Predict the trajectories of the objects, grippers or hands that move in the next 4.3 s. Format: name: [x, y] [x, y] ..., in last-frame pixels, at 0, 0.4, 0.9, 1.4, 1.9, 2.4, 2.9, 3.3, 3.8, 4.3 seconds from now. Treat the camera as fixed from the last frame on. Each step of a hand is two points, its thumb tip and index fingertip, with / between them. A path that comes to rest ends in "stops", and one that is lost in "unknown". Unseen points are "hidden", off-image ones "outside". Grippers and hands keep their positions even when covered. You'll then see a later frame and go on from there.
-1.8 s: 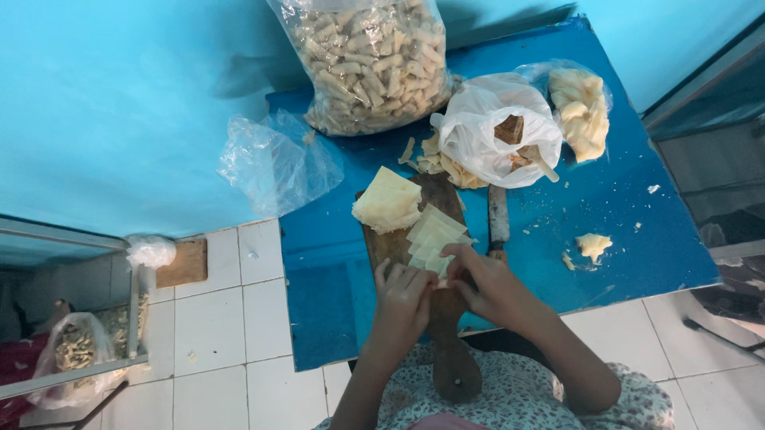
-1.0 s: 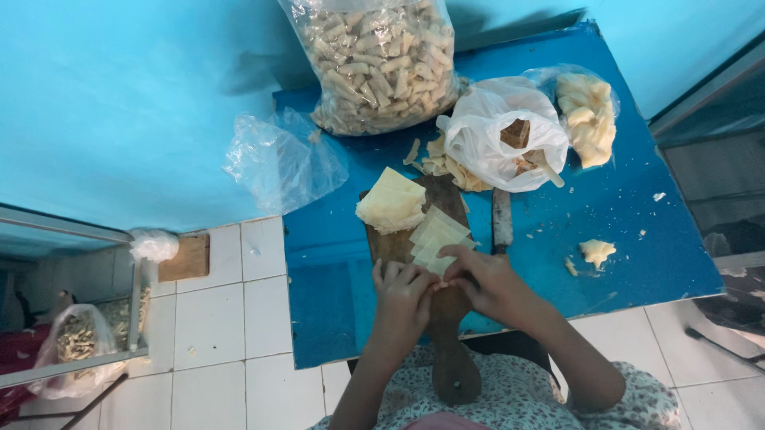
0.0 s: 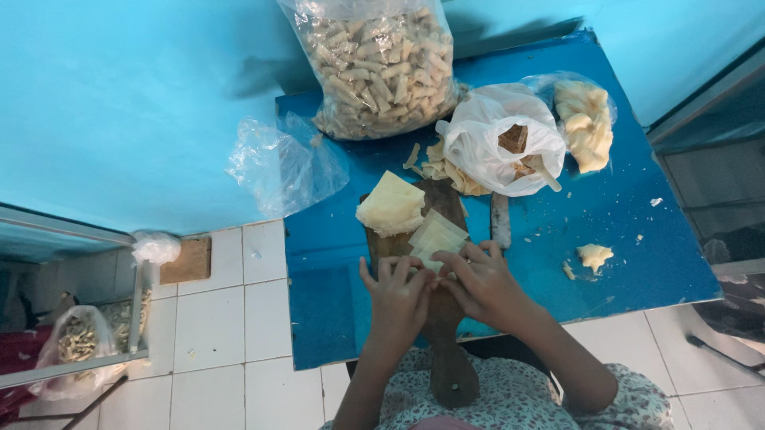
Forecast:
small clear plastic spoon: [543, 172] [543, 172] [543, 172] [543, 172] [543, 172] [543, 172] [543, 172] [543, 172] [552, 155] [546, 156]
thin square pastry wrapper: [435, 265] [432, 261] [438, 258] [431, 255] [439, 252] [449, 245] hidden hidden hidden hidden
left hand: [430, 285]/[430, 280] [431, 282]/[430, 275] [429, 272]/[425, 254] [426, 271]/[416, 245] [433, 273]/[427, 248] [432, 276]/[415, 252] [424, 268]/[410, 248] [426, 268]/[409, 257] [428, 265]/[415, 251] [426, 264]/[418, 259]
right hand: [444, 282]/[434, 258] [450, 276]/[434, 254] [448, 287]/[442, 261] [445, 269]/[433, 240] [452, 258]/[449, 216] [449, 250]/[450, 203] [473, 18]/outside [551, 170]/[575, 151] [557, 151]/[567, 136] [558, 161]/[559, 137]

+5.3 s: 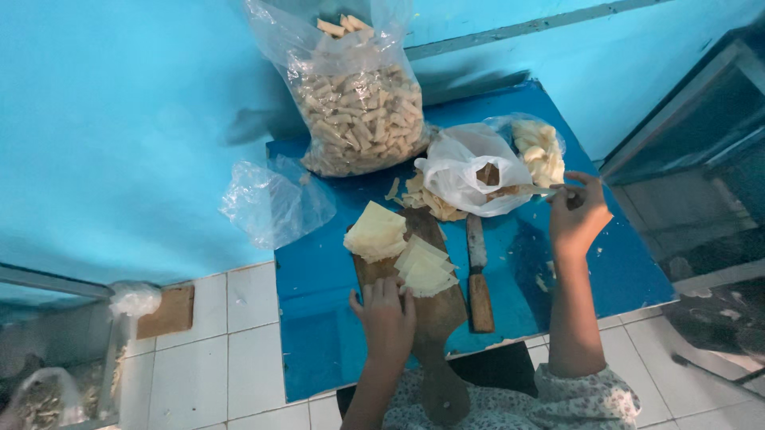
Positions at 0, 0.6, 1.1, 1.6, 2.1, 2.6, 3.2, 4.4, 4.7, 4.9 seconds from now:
small clear plastic spoon: [526, 190] [477, 253] [446, 271] [455, 263] [464, 260] [515, 196] stops
left hand: [408, 291]/[400, 285] [408, 289]/[402, 280] [412, 291]/[403, 275] [413, 292]/[405, 277] [412, 293]/[405, 276] [411, 290]/[404, 272] [428, 292]/[424, 271] [422, 307]/[429, 290] [424, 294]/[427, 288] [426, 298]/[427, 288]
right hand: [565, 183]/[570, 169] [513, 241]/[513, 225] [479, 270]/[472, 262] [489, 265]/[487, 260] [502, 255]/[503, 245] [514, 222]/[526, 198] [454, 285]/[456, 261] [447, 301]/[443, 269] [441, 295]/[434, 272] [439, 287]/[432, 261]

